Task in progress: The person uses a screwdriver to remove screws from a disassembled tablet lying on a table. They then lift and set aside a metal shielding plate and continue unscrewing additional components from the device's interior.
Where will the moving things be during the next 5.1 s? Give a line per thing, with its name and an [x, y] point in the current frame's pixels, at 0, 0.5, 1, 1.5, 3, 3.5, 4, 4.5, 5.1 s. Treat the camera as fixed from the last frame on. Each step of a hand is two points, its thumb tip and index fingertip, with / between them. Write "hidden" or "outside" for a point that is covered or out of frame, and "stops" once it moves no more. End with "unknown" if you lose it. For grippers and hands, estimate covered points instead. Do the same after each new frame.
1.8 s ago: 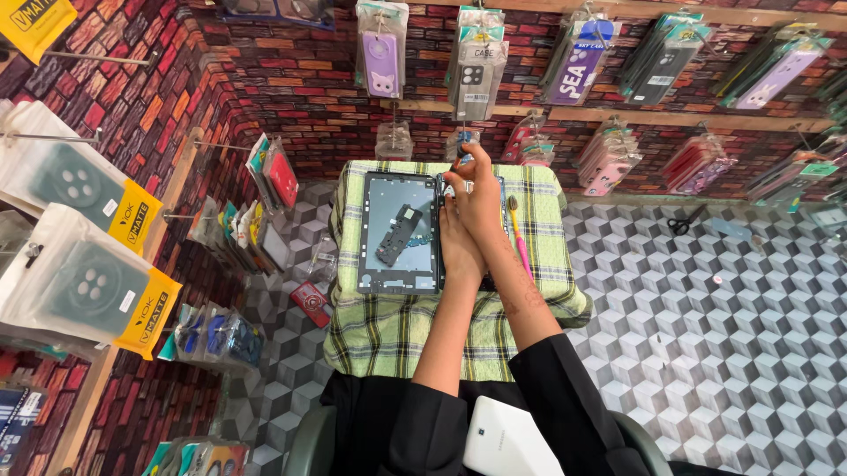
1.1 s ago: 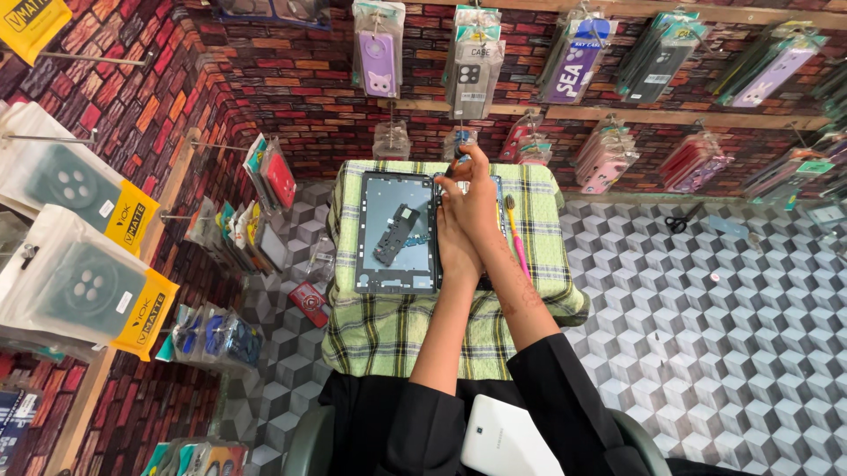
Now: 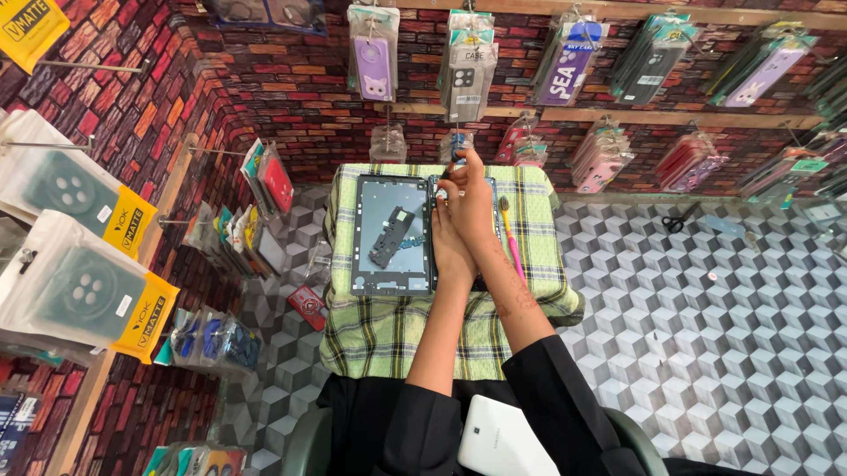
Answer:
orange and black screwdriver: [453, 169] [454, 169] [453, 169] [452, 169] [455, 171] [455, 172] [457, 174] [453, 174] [475, 168]
right hand: [445, 180]/[461, 150] [441, 183]/[459, 155] [439, 184]/[462, 155] [439, 181]/[457, 156] [452, 177]/[470, 154] [447, 178]/[469, 156] [450, 177]/[477, 160] [444, 180]/[468, 162] [462, 168]/[495, 160]

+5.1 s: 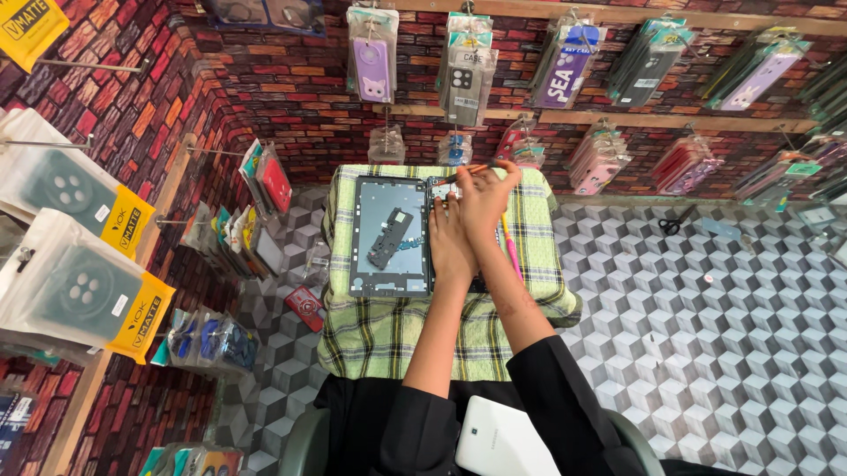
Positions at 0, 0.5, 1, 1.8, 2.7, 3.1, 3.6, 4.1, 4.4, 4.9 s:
orange and black screwdriver: [475, 169] [501, 174] [484, 174] [476, 177] [477, 173] [477, 171] [474, 171] stops
left hand: [478, 231]/[458, 195] [474, 228]/[457, 199] [440, 218]/[447, 206] [439, 213]/[430, 179] [432, 212]/[427, 188] [431, 214]/[425, 189] [431, 213]/[426, 189] [426, 208]/[431, 184] [422, 202]/[431, 189] [421, 200]/[429, 184]
right hand: [462, 169]/[494, 161] [488, 168]/[520, 171] [474, 170]/[506, 167] [469, 172]/[499, 166] [469, 171]/[499, 164] [469, 169]/[499, 163] [468, 170]/[497, 163] [468, 171]/[495, 164] stops

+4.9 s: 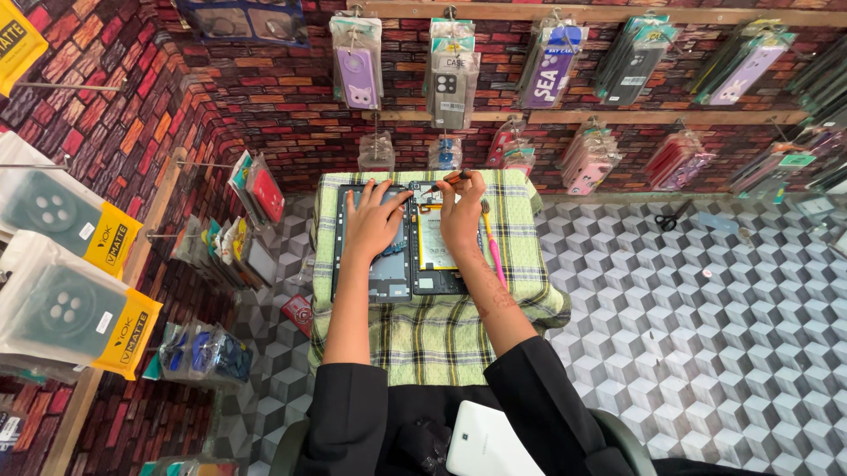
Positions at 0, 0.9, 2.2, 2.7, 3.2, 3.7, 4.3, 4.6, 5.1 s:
left hand: [401, 209]/[409, 194] [417, 215]/[403, 189] [415, 214]/[403, 189] [415, 215]/[403, 189] [415, 214]/[403, 189] [414, 214]/[402, 189] [414, 214]/[402, 189] [410, 208]/[402, 190] [379, 203]/[381, 190]
right hand: [445, 183]/[466, 172] [438, 185]/[459, 175] [436, 192]/[449, 170] [430, 189]/[449, 166] [436, 189]/[450, 163] [432, 189]/[445, 164] [431, 188]/[454, 166] stops

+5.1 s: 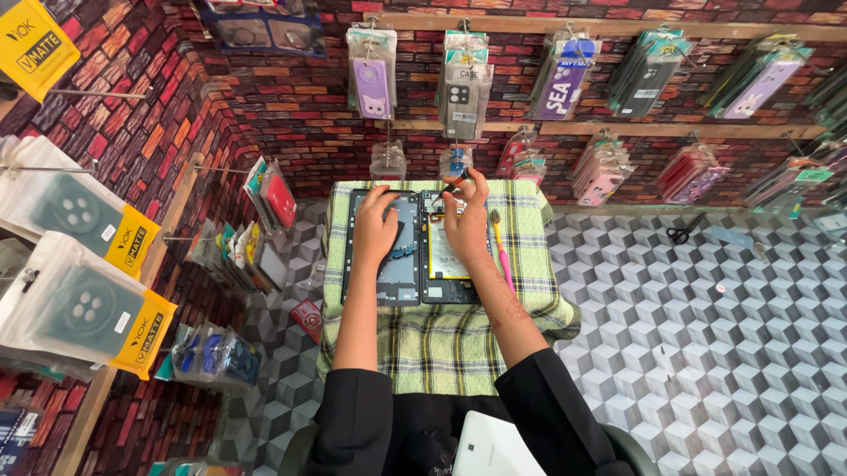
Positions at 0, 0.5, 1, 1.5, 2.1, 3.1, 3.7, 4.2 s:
orange and black screwdriver: [454, 184] [453, 185] [455, 187] [453, 186] [456, 186] [456, 187] [453, 186] [479, 185]
right hand: [448, 195]/[470, 173] [448, 195]/[469, 173] [446, 194]/[474, 172] [445, 194]/[473, 172] [449, 195]/[477, 172] [449, 193]/[478, 173] [450, 193]/[473, 173] [466, 187]/[503, 179]

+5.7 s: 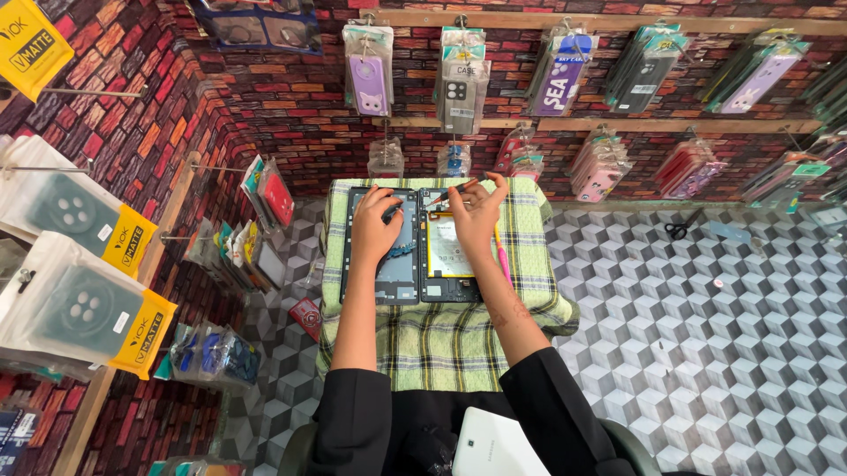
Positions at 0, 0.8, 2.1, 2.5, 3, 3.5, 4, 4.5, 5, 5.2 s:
orange and black screwdriver: [463, 186] [481, 184] stops
left hand: [399, 211]/[398, 202] [399, 211]/[399, 203] [399, 211]/[398, 203] [399, 212]/[398, 203] [399, 211]/[399, 203] [399, 211]/[399, 203] [403, 209]/[400, 195] [426, 218]/[428, 191] stops
right hand: [453, 189]/[486, 173] [471, 186]/[505, 179] stops

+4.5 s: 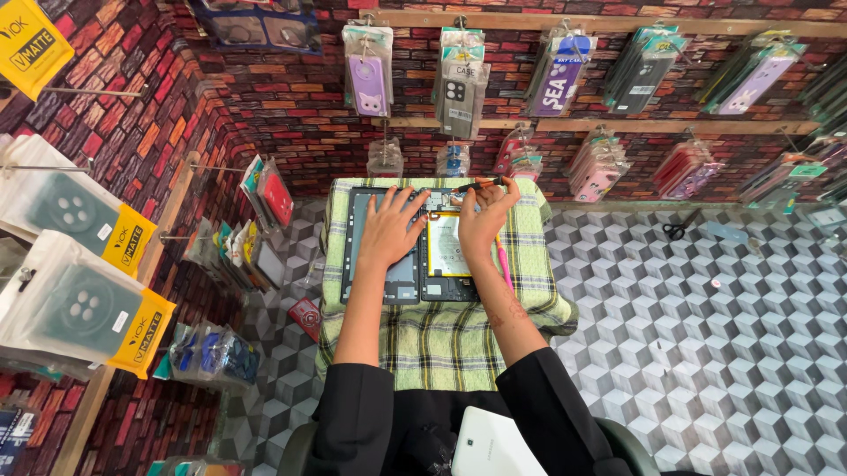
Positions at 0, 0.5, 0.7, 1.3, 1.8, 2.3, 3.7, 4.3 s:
left hand: [425, 218]/[427, 192] [425, 220]/[426, 196] [426, 220]/[426, 196] [441, 226]/[430, 187] [448, 223]/[437, 187] [448, 223]/[442, 192] [448, 222]/[434, 190] [398, 195]/[396, 173]

